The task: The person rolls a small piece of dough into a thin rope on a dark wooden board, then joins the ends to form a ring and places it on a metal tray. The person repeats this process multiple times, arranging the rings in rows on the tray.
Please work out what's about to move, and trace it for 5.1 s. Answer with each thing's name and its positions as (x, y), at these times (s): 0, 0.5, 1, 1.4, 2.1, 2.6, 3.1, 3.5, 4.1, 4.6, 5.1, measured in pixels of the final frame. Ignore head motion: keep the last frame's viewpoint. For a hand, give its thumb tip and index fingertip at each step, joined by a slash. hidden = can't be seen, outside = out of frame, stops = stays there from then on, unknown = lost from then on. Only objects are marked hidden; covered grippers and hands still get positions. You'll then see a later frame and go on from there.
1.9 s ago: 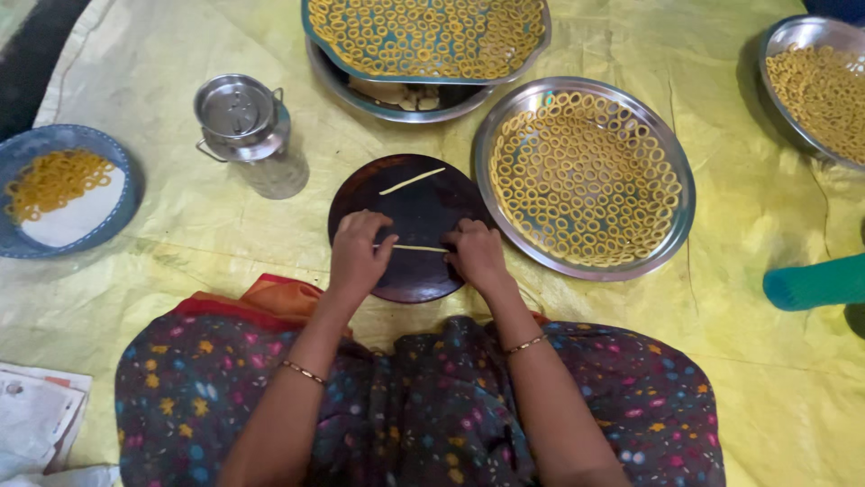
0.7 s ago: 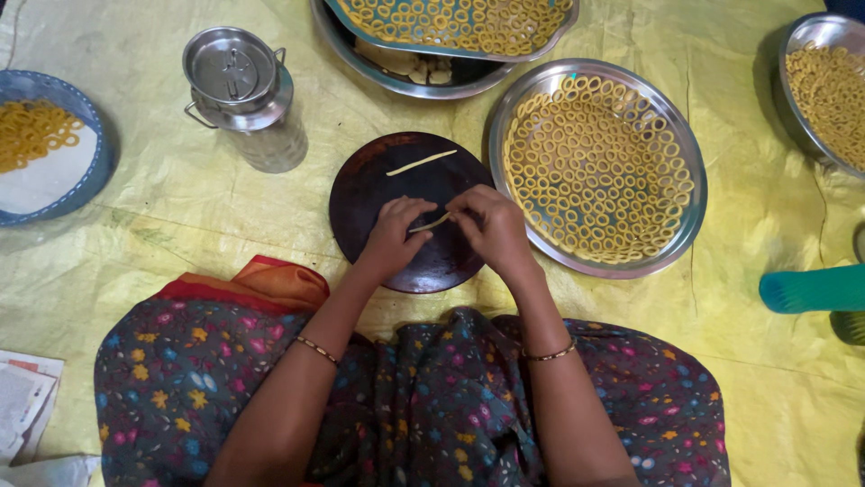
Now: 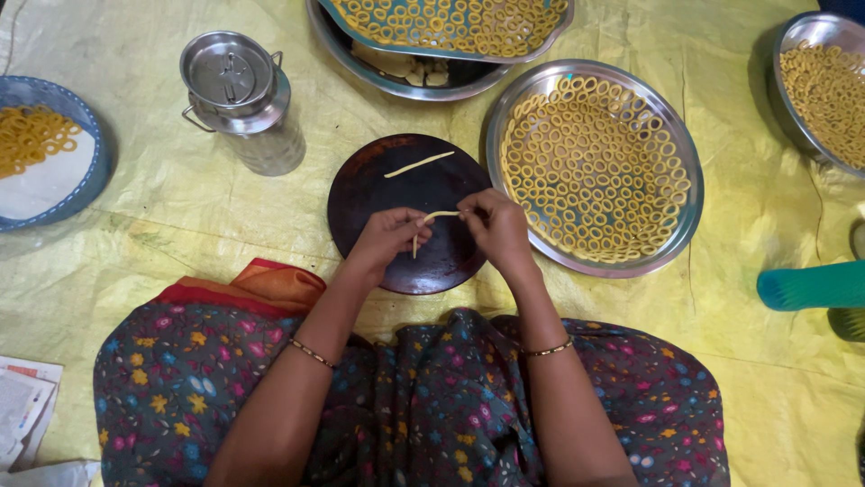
thin dough rope: (430, 218) (425, 223) (413, 235) (404, 244) hidden hidden (414, 242) hidden hidden hidden hidden
right hand: (464, 213)/(464, 205) (444, 225)/(444, 210) (441, 223)/(444, 207) (442, 225)/(437, 211) (442, 225)/(440, 219) (451, 212)/(441, 207) (438, 231)/(438, 205) (438, 227)/(438, 205) (437, 228)/(435, 207) (437, 229)/(435, 211) (444, 217)/(442, 204)

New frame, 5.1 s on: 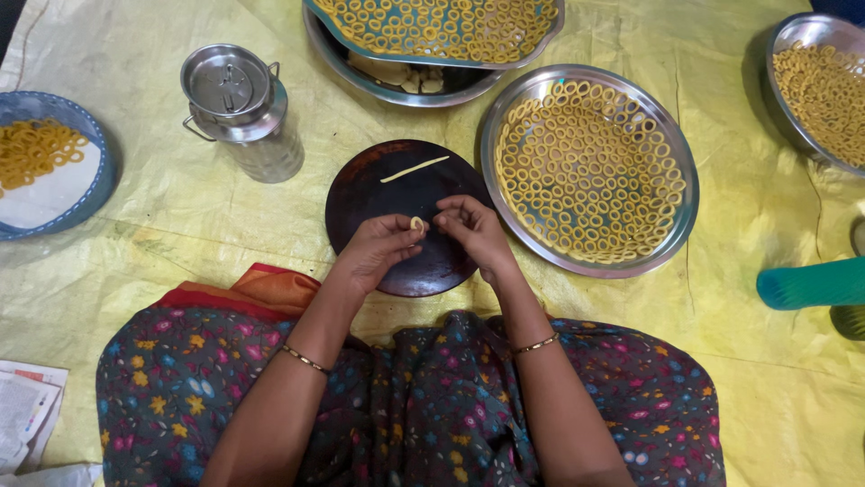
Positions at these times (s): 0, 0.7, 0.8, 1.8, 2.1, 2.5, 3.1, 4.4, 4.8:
thin dough rope: hidden (406, 245) (407, 246) (420, 245) (420, 245) (420, 245) (420, 245) (396, 198) (442, 218)
left hand: (416, 230)/(417, 226) (408, 226)/(416, 224) (406, 226)/(416, 227) (522, 211)/(525, 209) (526, 205)/(525, 206) (521, 210)/(519, 211) (438, 198)/(437, 187) (393, 195)/(396, 194) (433, 219)/(438, 223)
right hand: (441, 220)/(440, 206) (480, 207)/(476, 196) (511, 196)/(506, 187) (644, 170)/(643, 162) (640, 168)/(641, 161) (632, 168)/(638, 160) (595, 176)/(601, 167) (465, 234)/(470, 217) (461, 224)/(458, 208)

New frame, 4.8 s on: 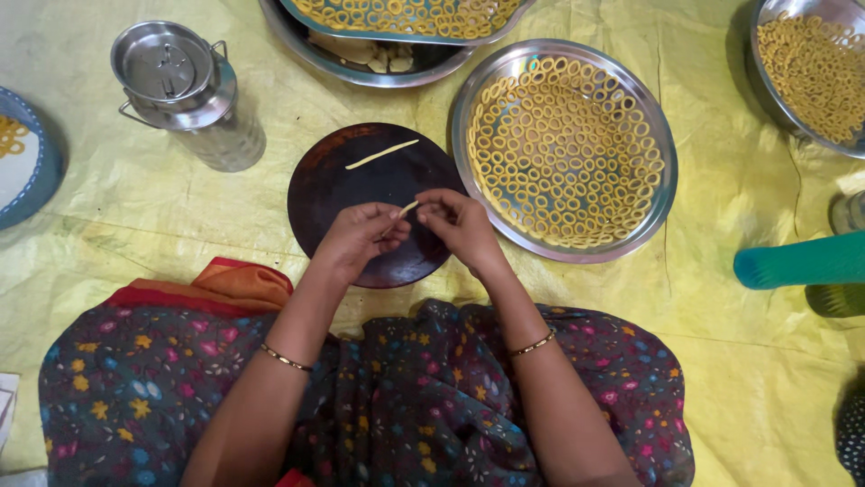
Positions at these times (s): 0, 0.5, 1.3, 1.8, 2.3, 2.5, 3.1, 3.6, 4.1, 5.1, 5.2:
thin dough rope: (403, 212) (383, 192) (355, 162) (338, 205) (329, 205) (330, 207) hidden hidden hidden hidden hidden
thin dough rope: (383, 153) (383, 153) (386, 154) (368, 181) (367, 184) (366, 185) (361, 189) (358, 191) (374, 191) (380, 189) (392, 196)
left hand: (394, 213)/(400, 217) (344, 177)/(344, 176) (359, 168)/(356, 159) (346, 214)/(340, 203) (317, 198)/(324, 194) (318, 199)/(318, 200) (331, 201)/(333, 195) (327, 175)/(317, 161) (392, 193)/(358, 155) (407, 190)/(402, 187) (422, 209)/(416, 197)
right hand: (424, 217)/(420, 201) (425, 223)/(426, 208) (420, 219)/(423, 205) (420, 221)/(422, 207) (421, 223)/(424, 207) (421, 224)/(424, 207) (421, 222)/(425, 205) (421, 223)/(424, 206) (422, 219)/(425, 203) (475, 231)/(475, 234) (481, 231)/(481, 235)

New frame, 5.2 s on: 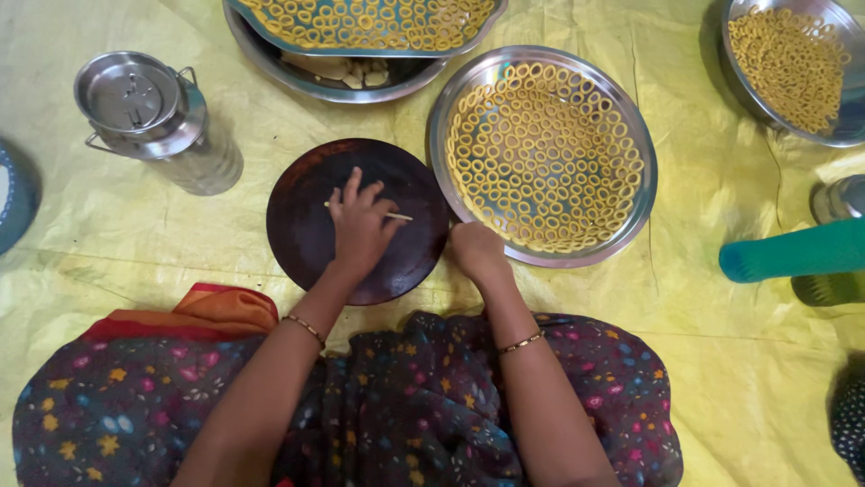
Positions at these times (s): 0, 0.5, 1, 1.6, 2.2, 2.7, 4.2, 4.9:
thin dough rope: (368, 211) (358, 215) (357, 239) (375, 251) (354, 220) (374, 255) (372, 255) (370, 228)
left hand: (399, 222)/(392, 210) (332, 215)/(336, 200) (327, 244)/(317, 226) (406, 261)/(376, 215) (363, 186)/(331, 149) (400, 270)/(379, 216) (443, 269)/(433, 214) (443, 203)/(425, 155)
right hand: (460, 241)/(462, 244) (473, 232)/(473, 230) (436, 239)/(446, 218) (438, 235)/(447, 213) (437, 235)/(444, 218) (433, 236)/(441, 214) (452, 213)/(466, 200) (460, 207)/(474, 196)

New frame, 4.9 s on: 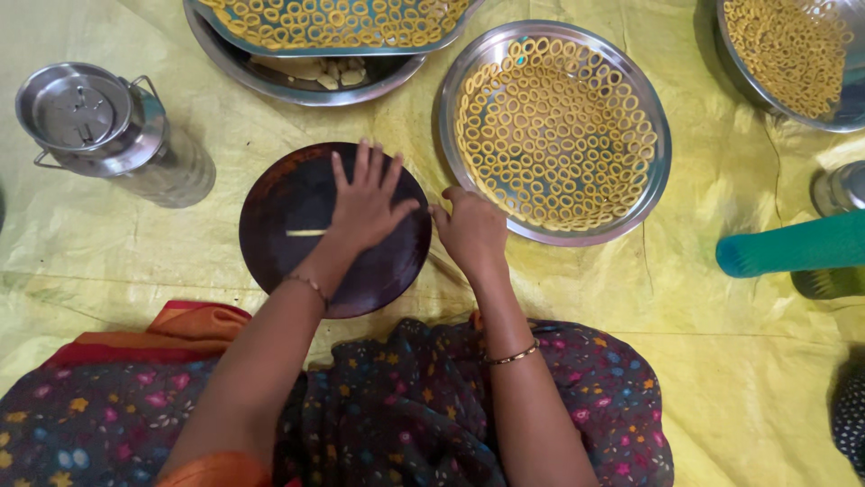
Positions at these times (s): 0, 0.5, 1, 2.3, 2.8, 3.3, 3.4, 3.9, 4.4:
thin dough rope: (341, 231) (345, 234) (348, 246) (340, 258) (341, 218) (341, 263) (339, 249) (334, 225) (338, 226)
left hand: (417, 201)/(396, 151) (425, 210)/(407, 162) (388, 259)/(368, 203) (358, 264)/(335, 209) (360, 193)/(339, 140) (364, 294)/(353, 233) (364, 258)/(346, 201) (378, 215)/(355, 162) (419, 217)/(400, 162)
right hand: (431, 207)/(447, 194) (440, 202)/(457, 187) (430, 204)/(448, 190) (409, 224)/(419, 203) (404, 234)/(414, 212) (400, 243)/(407, 216) (400, 241)/(407, 215) (411, 234)/(420, 208) (417, 228)/(427, 202)

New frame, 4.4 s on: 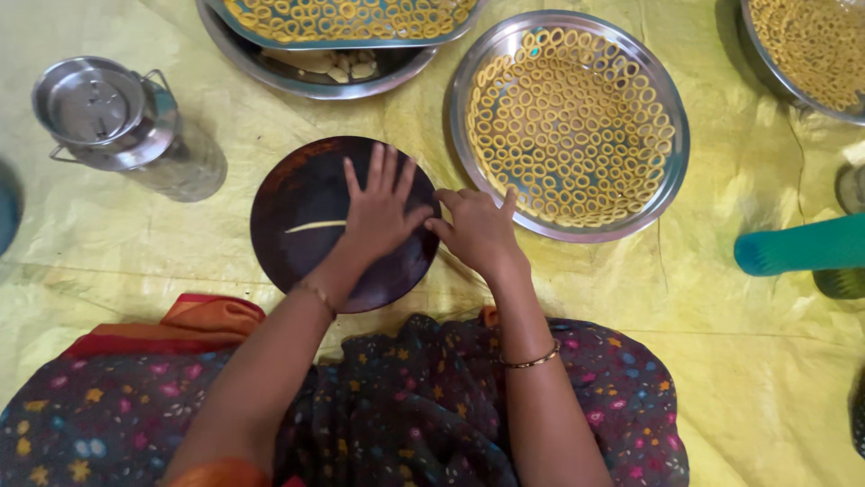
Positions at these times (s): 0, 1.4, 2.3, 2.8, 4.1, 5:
thin dough rope: (349, 223) (355, 252) (363, 268) (354, 219) (355, 254) (355, 251)
left hand: (430, 213)/(411, 158) (423, 287)/(416, 224) (387, 291)/(378, 232) (365, 187)/(342, 137) (381, 282)/(368, 224) (435, 266)/(422, 209)

